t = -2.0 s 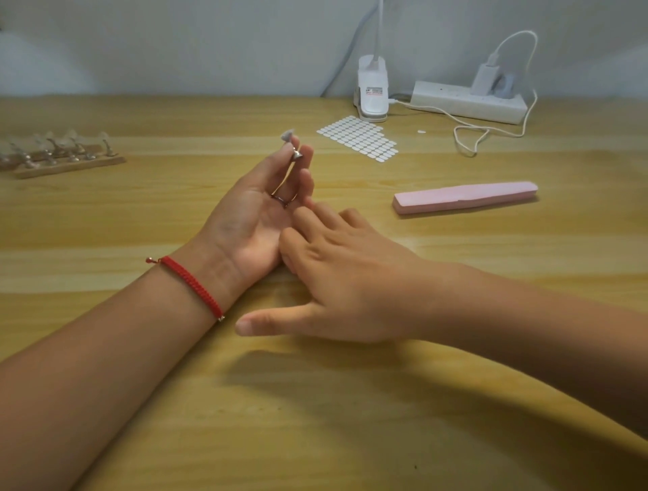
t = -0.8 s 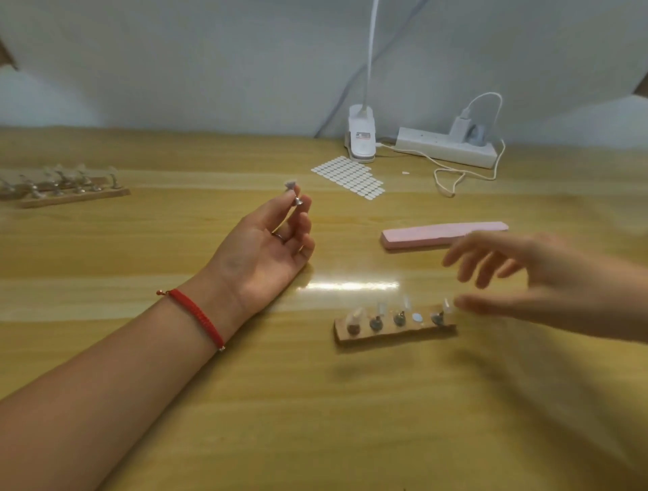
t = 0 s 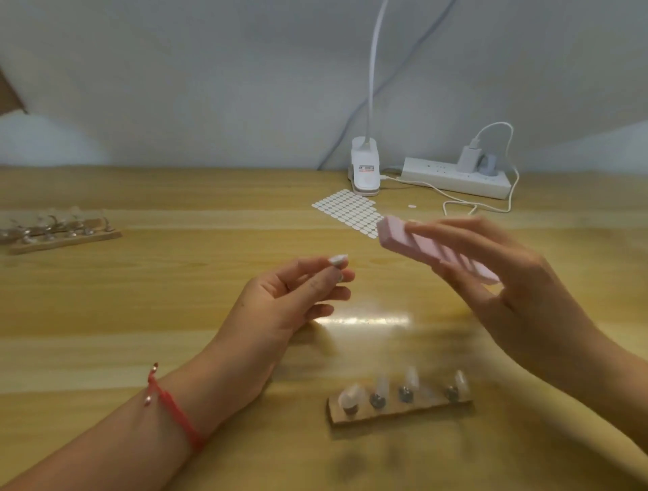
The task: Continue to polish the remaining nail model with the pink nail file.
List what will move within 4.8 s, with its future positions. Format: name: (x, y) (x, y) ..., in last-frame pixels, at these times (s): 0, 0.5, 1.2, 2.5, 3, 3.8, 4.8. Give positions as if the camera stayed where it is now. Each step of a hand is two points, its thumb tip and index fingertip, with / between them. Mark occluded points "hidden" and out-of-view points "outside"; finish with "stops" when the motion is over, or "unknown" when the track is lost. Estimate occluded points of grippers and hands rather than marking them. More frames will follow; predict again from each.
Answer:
pink nail file: (437, 251) (430, 254) (439, 244) (419, 270) (465, 233) (444, 249) (440, 251)
nail tip on metal holder: (338, 266) (361, 285) (362, 282) hidden (365, 286) hidden hidden
left hand: (337, 277)/(352, 260) (359, 300)/(379, 286) (361, 294)/(376, 279) (370, 311)/(391, 298) (364, 296)/(374, 276) (358, 302)/(375, 294) (366, 288)/(373, 300)
right hand: (436, 256)/(416, 218) (425, 280)/(388, 264) (436, 265)/(407, 247) (427, 289)/(385, 264) (455, 248)/(443, 209) (419, 271)/(367, 272) (419, 276)/(385, 273)

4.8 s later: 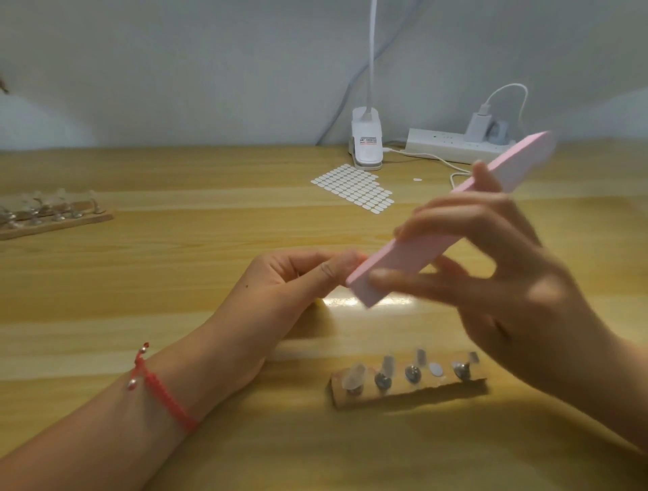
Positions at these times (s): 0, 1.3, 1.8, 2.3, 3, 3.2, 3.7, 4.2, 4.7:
pink nail file: (452, 219) (473, 224) (476, 230) (475, 230) (445, 249) (435, 248) (434, 244) (437, 237) (428, 237)
nail tip on metal holder: hidden (458, 320) (443, 356) (439, 358) stops
left hand: (369, 261)/(377, 274) (486, 340)/(467, 320) (462, 373)/(472, 313) (501, 383)/(485, 372) (368, 277)/(384, 273) (367, 281)/(387, 274) (363, 280)/(380, 249) (360, 279)/(382, 279) (368, 281)/(383, 298)
right hand: (427, 247)/(390, 245) (471, 235)/(440, 208) (467, 242)/(433, 212) (466, 243)/(432, 215) (442, 274)/(395, 253) (444, 274)/(387, 251) (435, 265)/(385, 245) (435, 260)/(378, 264) (408, 273)/(370, 288)

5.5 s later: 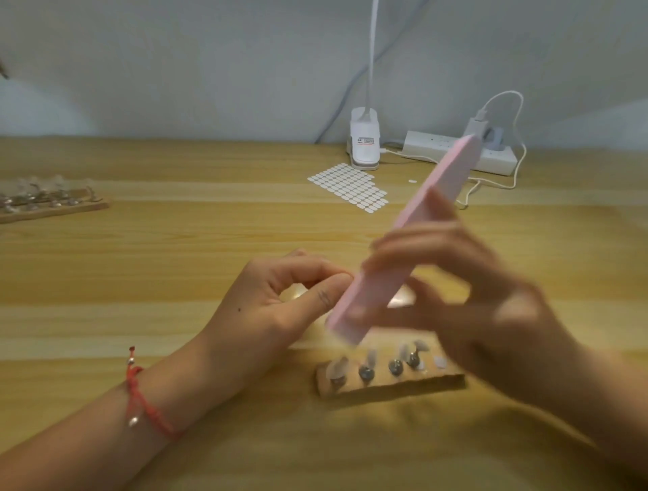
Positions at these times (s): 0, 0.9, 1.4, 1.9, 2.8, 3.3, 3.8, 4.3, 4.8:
pink nail file: (405, 238) (385, 276) (421, 222) (399, 250) (470, 206) (430, 252) (422, 226) (426, 207) (410, 223)
nail tip on metal holder: hidden (347, 261) (339, 257) (346, 263) (359, 273) (358, 271) (356, 270) hidden hidden
left hand: (354, 284)/(364, 301) (357, 263)/(365, 276) (337, 258)/(359, 274) (362, 283)/(381, 293) (371, 276)/(372, 277) (352, 272)/(362, 281) (350, 284)/(366, 277) (367, 294)/(373, 285) (353, 281)/(372, 274)
right hand: (392, 278)/(358, 281) (402, 261)/(377, 221) (438, 240)/(421, 190) (422, 253)/(383, 238) (464, 215)/(467, 161) (427, 270)/(390, 224) (417, 267)/(385, 259) (406, 252)/(375, 243) (415, 246)/(377, 229)

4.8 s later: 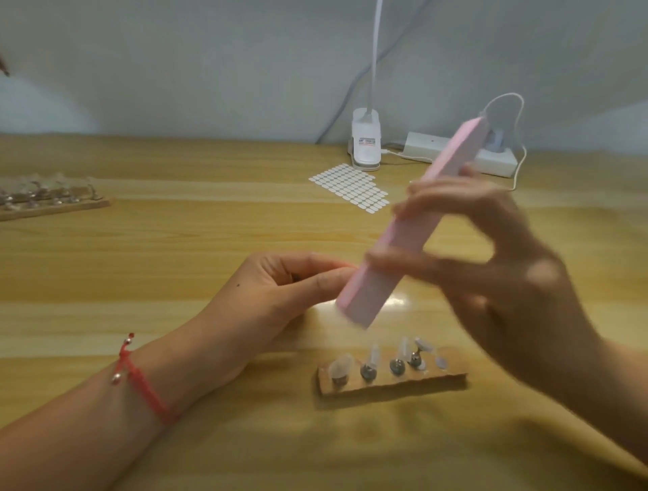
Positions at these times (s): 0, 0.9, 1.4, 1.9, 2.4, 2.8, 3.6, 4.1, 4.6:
pink nail file: (413, 223) (386, 260) (377, 275) (394, 261) (408, 243) (383, 267) (372, 278) (380, 266) (396, 255)
left hand: (357, 280)/(375, 273) (371, 295)/(377, 284) (368, 297)/(374, 284) (374, 301)/(374, 285) (365, 298)/(368, 285) (368, 293)/(369, 274) (367, 288)/(372, 273) (349, 277)/(365, 278) (354, 279)/(374, 280)
right hand: (417, 246)/(380, 229) (403, 273)/(359, 266) (398, 285)/(352, 278) (420, 266)/(380, 247) (426, 256)/(383, 244) (412, 277)/(362, 267) (405, 279)/(353, 273) (403, 273)/(353, 264) (424, 252)/(376, 239)

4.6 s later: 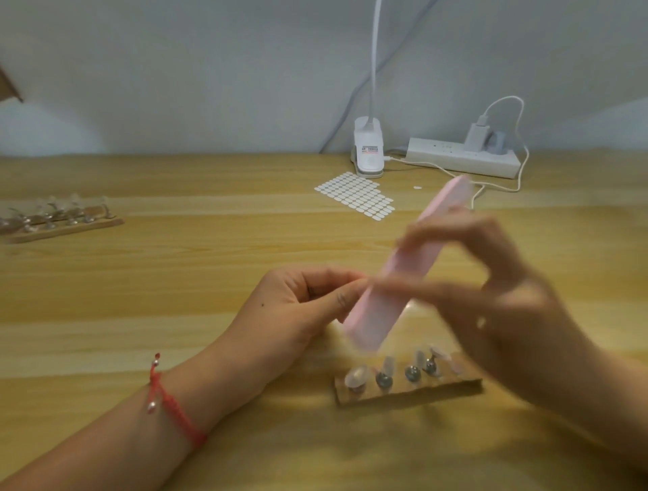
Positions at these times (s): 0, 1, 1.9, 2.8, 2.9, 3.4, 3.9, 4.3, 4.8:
pink nail file: (407, 263) (433, 233) (478, 205) (427, 233) (390, 279) (397, 266) (406, 257) (419, 238) (451, 252)
left hand: (367, 289)/(386, 289) (362, 287)/(376, 270) (359, 292)/(356, 270) (362, 298)/(312, 294) (360, 296)/(318, 295) (367, 288)/(314, 293) (363, 293)/(309, 293) (360, 286)/(303, 287) (365, 297)/(301, 275)
right hand: (434, 259)/(387, 248) (425, 256)/(380, 251) (473, 226)/(457, 187) (432, 256)/(397, 235) (410, 278)/(367, 276) (417, 274)/(374, 270) (420, 270)/(379, 257) (430, 250)/(397, 229) (367, 313)/(348, 260)

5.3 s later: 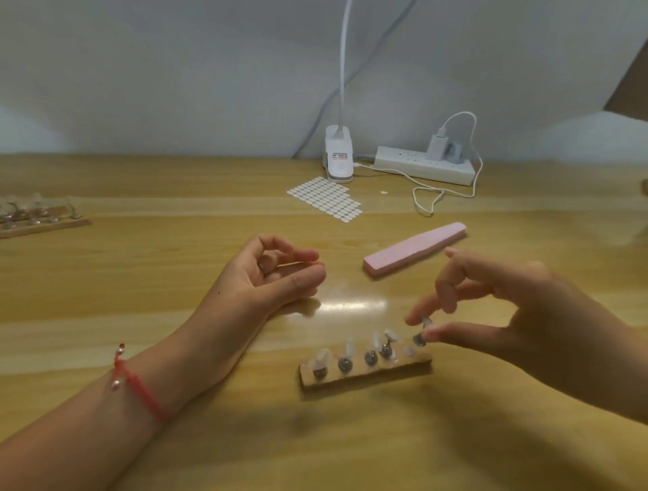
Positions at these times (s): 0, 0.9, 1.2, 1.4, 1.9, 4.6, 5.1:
wooden nail display stand: (42, 228) hidden hidden hidden hidden hidden (314, 331)

